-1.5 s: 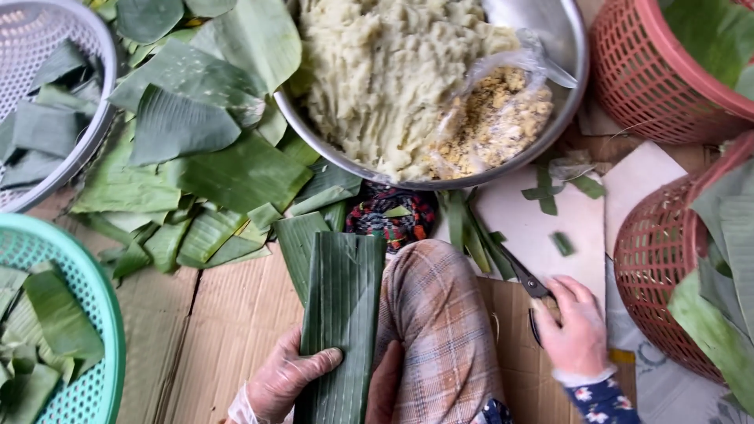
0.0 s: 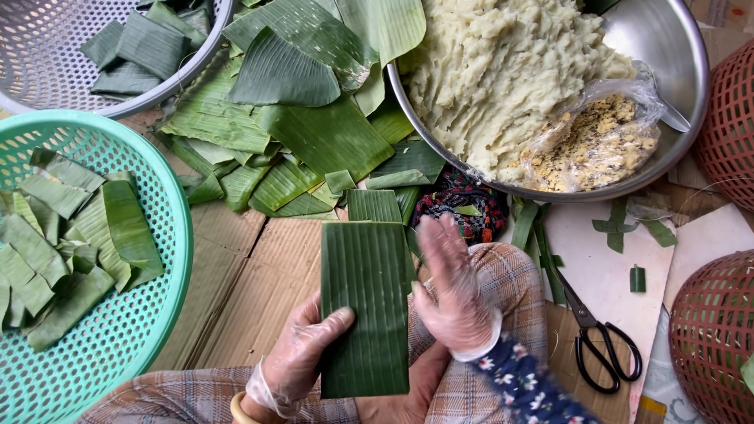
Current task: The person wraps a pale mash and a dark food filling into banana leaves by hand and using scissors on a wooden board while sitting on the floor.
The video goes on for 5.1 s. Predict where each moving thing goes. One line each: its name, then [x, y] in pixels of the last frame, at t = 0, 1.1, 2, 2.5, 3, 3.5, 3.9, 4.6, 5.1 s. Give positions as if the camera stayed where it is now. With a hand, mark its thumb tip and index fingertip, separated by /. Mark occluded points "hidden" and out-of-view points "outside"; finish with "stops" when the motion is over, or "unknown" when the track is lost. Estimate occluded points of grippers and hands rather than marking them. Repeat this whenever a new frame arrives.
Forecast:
dark green banana leaf parcel: [364, 309] [374, 297] [372, 330] [381, 311] [372, 327] [367, 331] [366, 277] [342, 217] [343, 230]
left hand: [349, 312]/[363, 291] [372, 321]/[370, 283] [363, 308]/[374, 291] [357, 288]/[361, 285] [355, 286]/[357, 279] [362, 287]/[364, 272] [317, 250]/[319, 234] [349, 267]/[347, 249] [292, 252]/[292, 228]
right hand: [435, 272]/[415, 240] [401, 297]/[404, 260] [408, 309]/[383, 286] [403, 278]/[400, 267] [373, 304]/[368, 283] [362, 309]/[354, 284] [368, 246]/[366, 232] [369, 203]/[374, 186] [363, 210]/[365, 196]

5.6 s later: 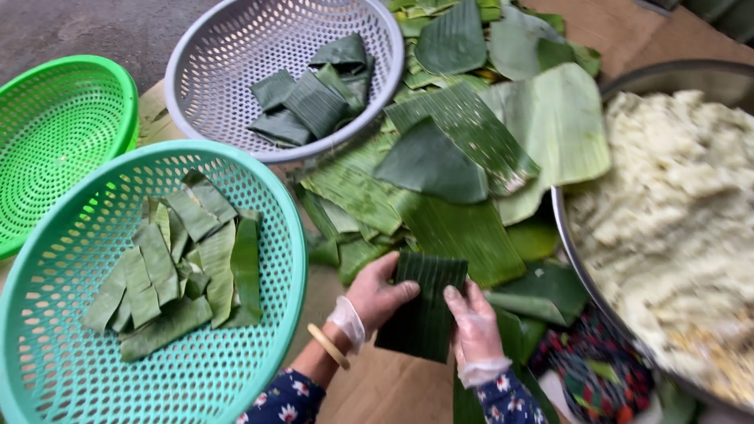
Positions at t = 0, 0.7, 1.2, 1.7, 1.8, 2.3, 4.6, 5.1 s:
dark green banana leaf parcel: [422, 305] [289, 130] [295, 113] [304, 109] stops
left hand: [415, 280]/[415, 264] [276, 127]/[251, 110] [348, 112]/[339, 81] [325, 114]/[340, 122] [333, 158]/[336, 139] [383, 318]/[380, 312] unknown
right hand: [450, 291]/[448, 273] [402, 341]/[408, 324] unknown

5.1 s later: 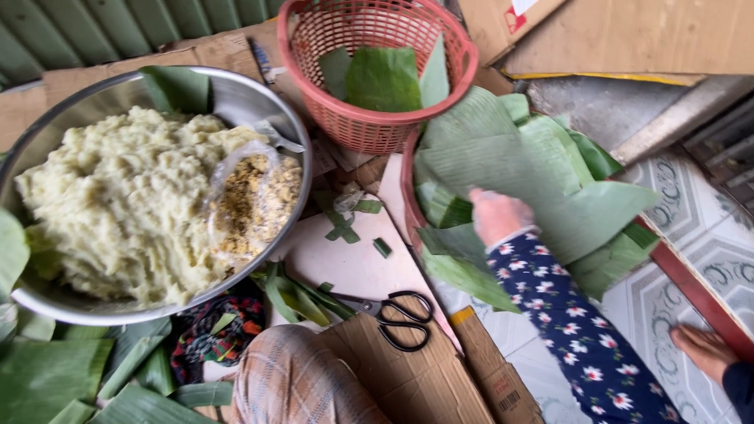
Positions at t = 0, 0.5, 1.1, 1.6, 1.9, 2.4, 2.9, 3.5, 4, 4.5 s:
square banana leaf wrapper: [489, 183] outside outside outside outside outside outside outside outside outside
broad pale green banana leaf sheet: hidden [209, 371] [166, 370] stops
right hand: [480, 207]/[475, 200] outside [190, 401]/[174, 347] [202, 400]/[183, 379] [209, 401]/[191, 380] [216, 405]/[194, 386] outside outside outside outside/[107, 412]

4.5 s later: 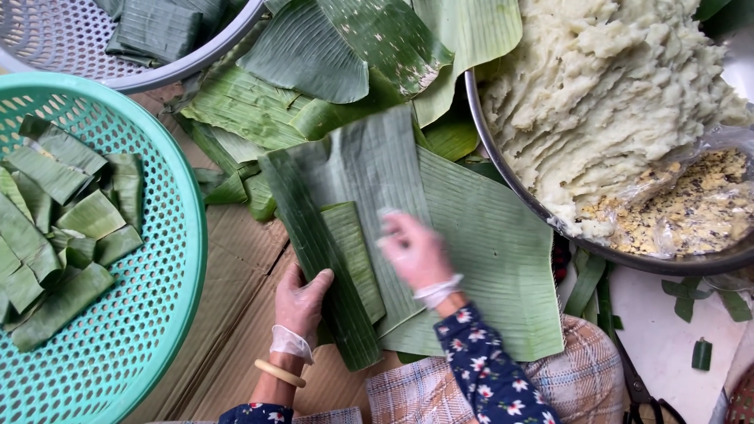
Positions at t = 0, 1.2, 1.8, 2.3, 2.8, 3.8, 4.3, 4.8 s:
square banana leaf wrapper: [351, 230] [357, 235] [316, 230] [335, 239] [340, 249] [332, 246] [256, 222] [401, 288]
light green folded leaf packet: [352, 261] [352, 261] [334, 255] [351, 262] hidden hidden hidden hidden
narrow banana leaf strip: hidden [406, 178] [725, 243] hidden hidden hidden hidden hidden
left hand: [335, 266]/[323, 262] [333, 268]/[324, 246] [305, 270]/[300, 251] [322, 270]/[319, 245] [336, 265]/[335, 253] [357, 260]/[346, 252] [279, 242]/[264, 227] [393, 320]/[397, 294]
right hand: [379, 245]/[387, 215] [402, 242]/[410, 241] [694, 227]/[712, 256] [668, 226]/[665, 206] [364, 296]/[356, 250] [381, 326]/[402, 263] [450, 366]/[436, 366] [539, 364]/[517, 309]

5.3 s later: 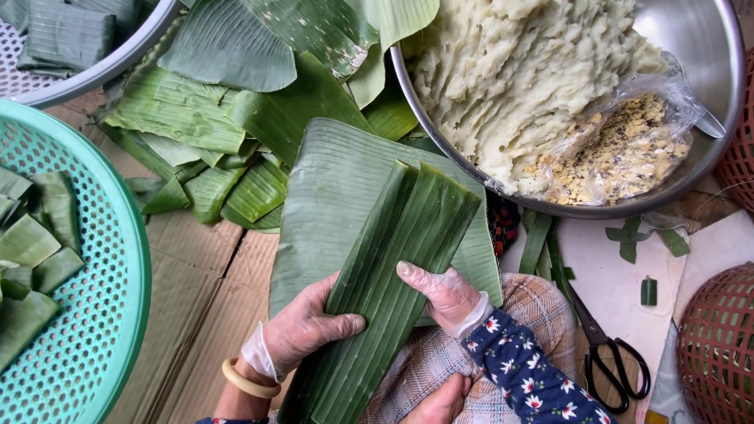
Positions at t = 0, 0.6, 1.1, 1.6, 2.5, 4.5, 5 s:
black scissors: [598, 342] [598, 342] [597, 342] [596, 343] [565, 337] [586, 323] [586, 323]
square banana leaf wrapper: [379, 294] [355, 359] [361, 306] [348, 289] [366, 291] [337, 277] [346, 326]
left hand: [363, 321]/[378, 285] [356, 332]/[375, 296] [349, 320]/[363, 286] [340, 305]/[343, 288] [355, 312]/[361, 295] [335, 272]/[334, 255] [352, 307]/[360, 280]
right hand: [428, 290]/[399, 270] [402, 301]/[366, 289] [570, 282]/[569, 270] [595, 388]/[619, 363] [564, 388]/[564, 325] unknown

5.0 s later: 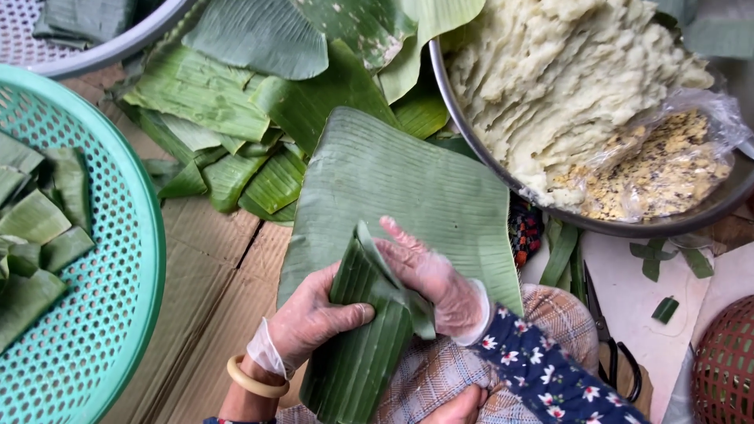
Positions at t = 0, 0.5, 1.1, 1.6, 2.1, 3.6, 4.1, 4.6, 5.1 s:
square banana leaf wrapper: [363, 330] [356, 345] [361, 273] [384, 323] [353, 273] [340, 263] [53, 15] outside outside
broad pale green banana leaf sheet: [401, 218] [401, 218] [401, 218] [401, 218] [401, 218] [401, 218] [401, 218] [401, 218] [402, 233]
left hand: [370, 311]/[378, 282] [366, 311]/[373, 253] [345, 273]/[356, 261] [372, 313]/[382, 309] [341, 253]/[319, 231] [327, 247]/[324, 221] outside [89, 39]/outside outside
right hand: [390, 293]/[371, 247] [401, 367]/[358, 302] [402, 283]/[401, 245] [404, 313]/[373, 269] [359, 243]/[360, 234] [362, 219]/[367, 206] [354, 235]/[341, 223] [316, 263]/[321, 221] [439, 175]/[449, 140]

